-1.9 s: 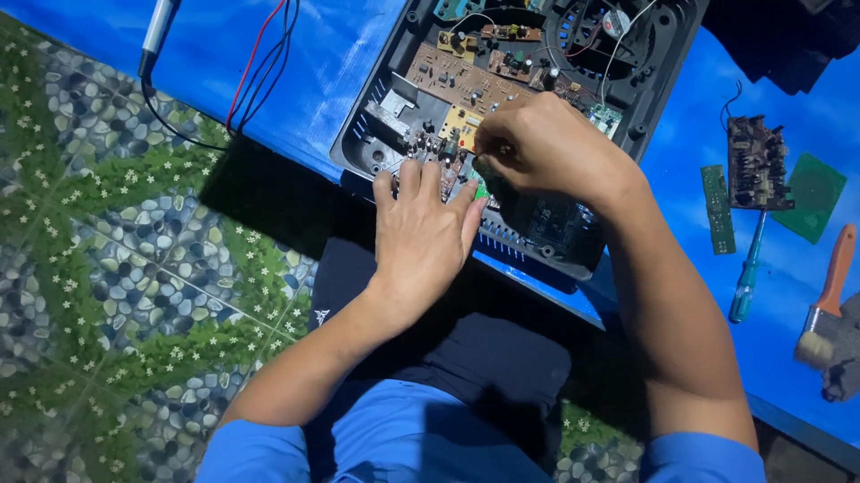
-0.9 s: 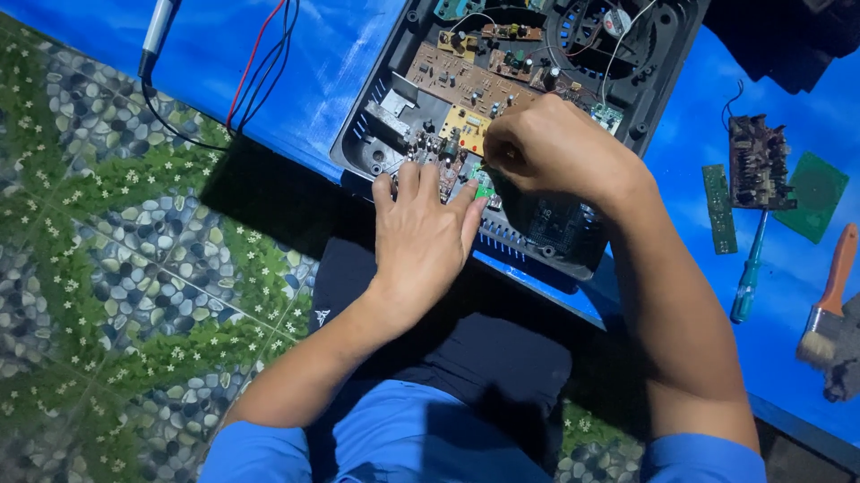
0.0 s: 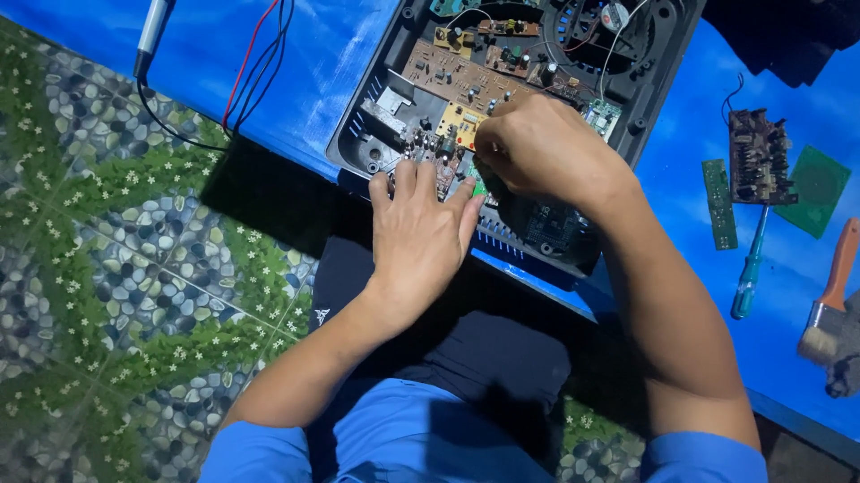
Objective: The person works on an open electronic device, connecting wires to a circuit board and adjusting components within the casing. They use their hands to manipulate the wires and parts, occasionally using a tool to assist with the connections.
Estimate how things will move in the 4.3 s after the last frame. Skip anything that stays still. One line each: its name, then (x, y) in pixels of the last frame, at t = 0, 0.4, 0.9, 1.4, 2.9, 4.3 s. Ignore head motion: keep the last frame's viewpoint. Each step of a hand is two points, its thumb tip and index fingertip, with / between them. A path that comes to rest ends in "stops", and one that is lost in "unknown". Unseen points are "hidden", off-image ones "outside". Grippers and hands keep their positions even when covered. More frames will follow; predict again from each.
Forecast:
right hand: (493, 156)/(487, 154) (489, 161)/(484, 158) (565, 135)/(546, 113) (546, 150)/(524, 135) (518, 148)/(497, 129) (512, 148)/(496, 127)

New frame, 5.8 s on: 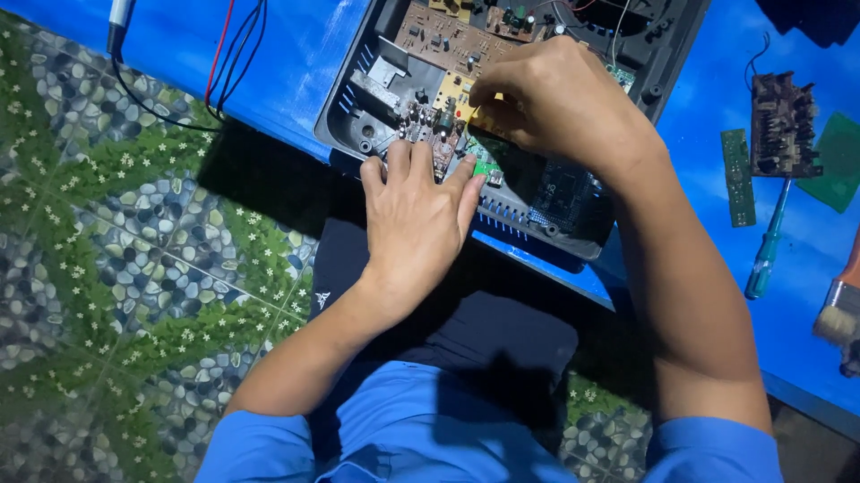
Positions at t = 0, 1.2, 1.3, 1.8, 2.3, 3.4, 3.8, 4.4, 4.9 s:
thin yellow and black wire pair: (469, 129) (471, 129) (471, 129) (471, 128) (474, 125) (478, 128) (483, 149) (480, 156) (479, 157)
left hand: (482, 175)/(463, 149) (480, 176)/(466, 152) (480, 176)/(464, 152) (480, 175)/(463, 152) (470, 174)/(462, 126) (471, 176)/(468, 140) (452, 202)/(450, 174) (399, 246)/(390, 229) (389, 271)/(372, 253)
right hand: (497, 114)/(485, 96) (504, 114)/(490, 97) (503, 113)/(489, 97) (504, 120)/(487, 94) (506, 118)/(493, 96) (535, 131)/(501, 94) (521, 176)/(513, 141) (513, 188)/(505, 160) (507, 196)/(511, 160)

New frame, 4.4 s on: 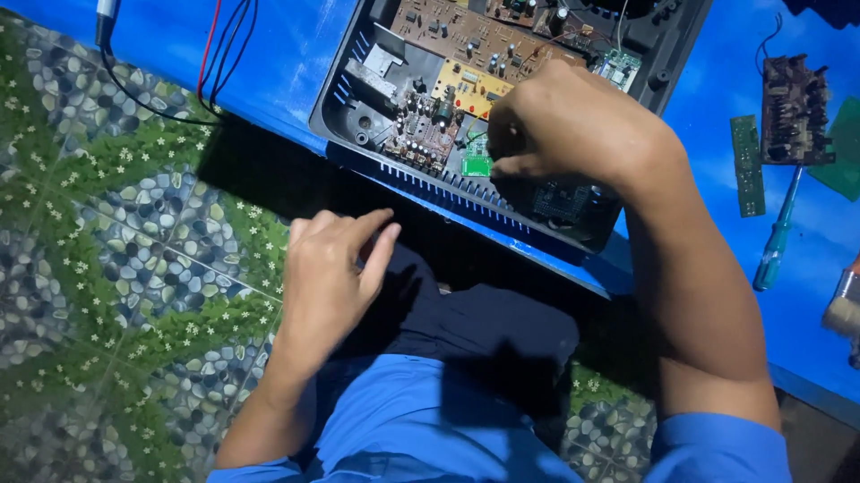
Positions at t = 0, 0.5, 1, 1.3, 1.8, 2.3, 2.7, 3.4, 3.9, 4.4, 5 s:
thin yellow and black wire pair: (478, 136) (477, 136) (475, 138) (474, 140) (474, 141) (496, 142) (501, 139) (500, 137) (504, 134) stops
left hand: (394, 232)/(385, 214) (388, 256)/(370, 238) (397, 264)/(380, 253) (401, 268)/(382, 265) (416, 272)/(396, 271) (423, 252)/(413, 251) (433, 259)/(428, 260) (455, 175)/(454, 155) (491, 147)/(484, 134) (497, 134)/(492, 129) (497, 136)/(488, 137)
right hand: (514, 169)/(505, 139) (508, 178)/(511, 139) (500, 180)/(507, 144) (496, 180)/(500, 146) (503, 172)/(500, 146) (598, 112)/(583, 75) (553, 107)/(537, 81) (530, 95)/(528, 79) (534, 97)/(527, 82) (527, 97)/(525, 80) (518, 93)/(511, 77)

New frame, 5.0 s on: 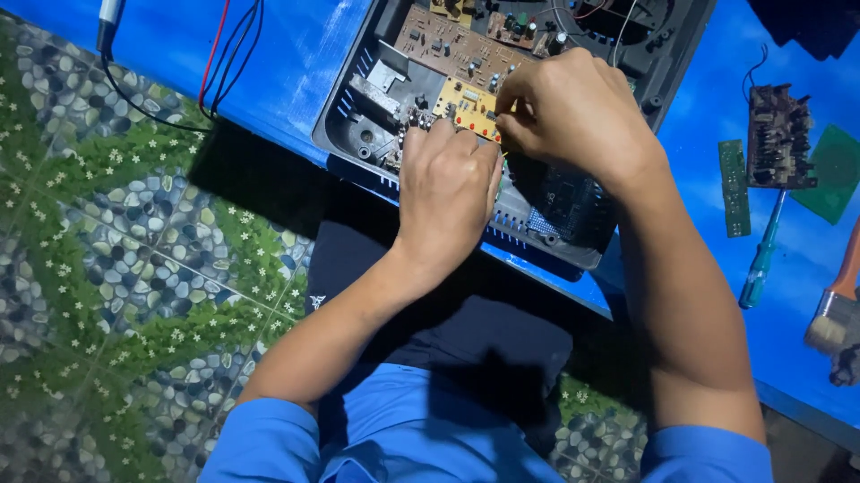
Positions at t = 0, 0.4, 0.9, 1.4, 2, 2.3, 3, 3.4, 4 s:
thin yellow and black wire pair: (503, 149) (493, 135) (493, 131) (497, 131) (501, 132) (499, 136) (502, 133) stops
left hand: (498, 154)/(490, 155) (503, 162)/(495, 154) (491, 141)/(481, 147) stops
right hand: (517, 115)/(511, 101) (508, 114)/(510, 108) (502, 114)/(500, 114) (510, 119)/(510, 118) (527, 124)/(522, 117) (518, 131)/(511, 123) (526, 123)/(520, 106) (533, 111)/(535, 92) (531, 104)/(519, 84)

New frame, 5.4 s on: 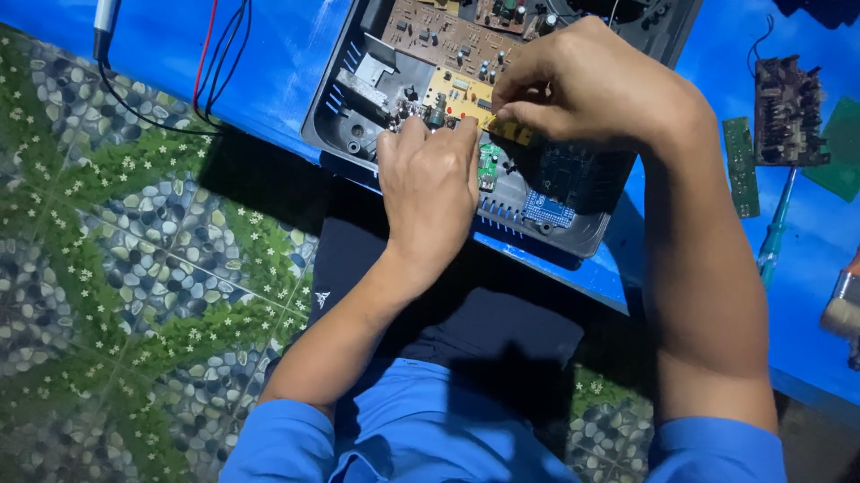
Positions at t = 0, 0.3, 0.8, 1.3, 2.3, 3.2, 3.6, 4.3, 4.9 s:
thin yellow and black wire pair: (489, 123) (491, 122) (486, 124) (476, 121) (488, 123) (486, 128) (485, 129) (456, 147) (456, 147)
left hand: (477, 133)/(469, 137) (473, 136)/(465, 126) (477, 135)/(469, 125) (471, 131)/(462, 104) (471, 134)/(463, 125) (469, 126)/(461, 133) (471, 127)/(462, 138) (438, 111)/(420, 76) (343, 166)/(343, 164)
right hand: (516, 114)/(506, 96) (536, 97)/(522, 79) (514, 121)/(493, 104) (495, 115)/(485, 99) (517, 92)/(507, 70) (535, 163)/(531, 138) (512, 182)/(511, 153) (506, 164)/(504, 141) (497, 162)/(499, 139)

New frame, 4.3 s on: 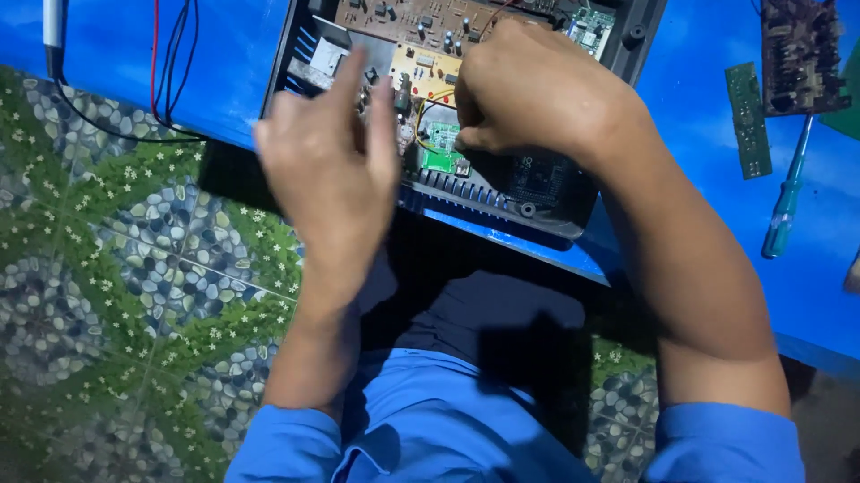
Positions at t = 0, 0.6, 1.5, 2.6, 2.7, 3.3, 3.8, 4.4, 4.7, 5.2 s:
thin yellow and black wire pair: (421, 118) (421, 118) (416, 117) (410, 124) (410, 126) (417, 134) (414, 132) (416, 131) (402, 115) (398, 110)
left hand: (384, 83)/(357, 45) (283, 162)/(283, 159) (330, 193)/(331, 185) (414, 196)/(411, 188) (406, 194)/(403, 187) (377, 170)/(377, 161) (367, 158)/(365, 149) (374, 162)/(369, 153) (382, 165)/(379, 156) (385, 128)/(379, 109)
right hand: (480, 131)/(475, 105) (470, 129)/(470, 104) (445, 82)/(432, 70) (437, 91)/(423, 78) (434, 96)/(425, 82) (442, 128)/(413, 123) (444, 105)/(414, 102) (449, 116)/(428, 111) (432, 88)/(425, 72) (412, 81)/(409, 67)

